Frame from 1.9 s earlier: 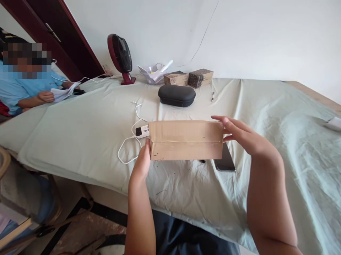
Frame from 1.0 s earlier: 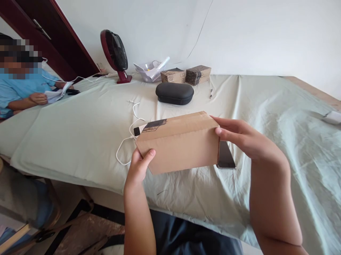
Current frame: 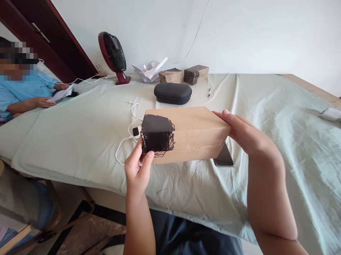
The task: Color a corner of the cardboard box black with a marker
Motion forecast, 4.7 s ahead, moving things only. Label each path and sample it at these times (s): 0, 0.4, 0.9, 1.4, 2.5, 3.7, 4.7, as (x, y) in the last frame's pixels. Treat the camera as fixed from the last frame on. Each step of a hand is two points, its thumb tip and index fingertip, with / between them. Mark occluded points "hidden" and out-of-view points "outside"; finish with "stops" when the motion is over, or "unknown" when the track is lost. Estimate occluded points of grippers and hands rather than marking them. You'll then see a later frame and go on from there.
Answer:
cardboard box with a black-colored corner: (184, 135) (185, 128) (181, 127) (180, 119) (184, 124) (177, 126) (158, 147)
left hand: (152, 150)/(145, 134) (162, 152)/(157, 133) (151, 149)/(142, 133) (157, 145)/(146, 132) (158, 160)/(145, 148) (152, 151)/(142, 138) (131, 146)/(129, 134)
right hand: (221, 110)/(205, 115) (213, 119)/(206, 104) (218, 119)/(205, 103) (211, 131)/(205, 105) (221, 112)/(210, 105) (208, 125)/(203, 107) (193, 130)/(183, 129)

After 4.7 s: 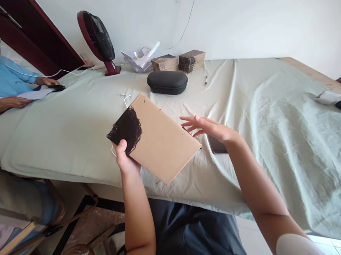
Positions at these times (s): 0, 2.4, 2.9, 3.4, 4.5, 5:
cardboard box with a black-colored corner: (155, 138) hidden hidden (170, 153) (166, 153) (156, 148)
black marker: hidden (190, 135) (193, 138) (206, 137) (184, 126) (179, 168)
right hand: (190, 119)/(180, 119) (191, 136)/(191, 137) (189, 139)/(191, 136) (204, 125)/(198, 125) (159, 125)/(164, 127) (141, 153)/(149, 158)

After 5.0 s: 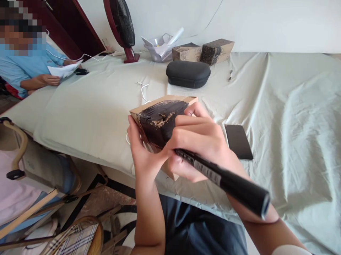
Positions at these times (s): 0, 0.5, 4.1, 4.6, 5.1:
cardboard box with a black-colored corner: (176, 144) (165, 134) hidden (169, 141) (168, 141)
black marker: (218, 176) (244, 184) (243, 104) (219, 141) (214, 137)
right hand: (169, 149)/(175, 156) (177, 138)/(180, 154) (276, 135)/(242, 90) (225, 138)/(221, 140) (215, 139)/(215, 137)

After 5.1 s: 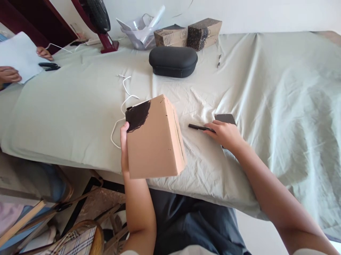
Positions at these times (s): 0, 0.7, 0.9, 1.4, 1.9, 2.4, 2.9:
cardboard box with a black-colored corner: (155, 138) (155, 136) (155, 136) (157, 136) (155, 130) (156, 134) (157, 137)
black marker: (204, 129) (196, 122) (196, 123) (198, 124) (195, 125) (194, 125) (192, 123)
black marker cap: (193, 126) (192, 110) (192, 114) (202, 120) (196, 125) (195, 122) (189, 114)
left hand: (129, 123)/(144, 122) (126, 124)/(146, 124) (127, 123)/(147, 123) (129, 123)/(148, 123) (123, 125)/(141, 119) (130, 122)/(146, 122) (130, 123)/(147, 124)
right hand: (205, 131)/(206, 128) (197, 112)/(192, 119) (202, 111)/(192, 120) (207, 111)/(199, 125) (199, 103)/(196, 128) (190, 110)/(195, 126) (186, 107)/(186, 118)

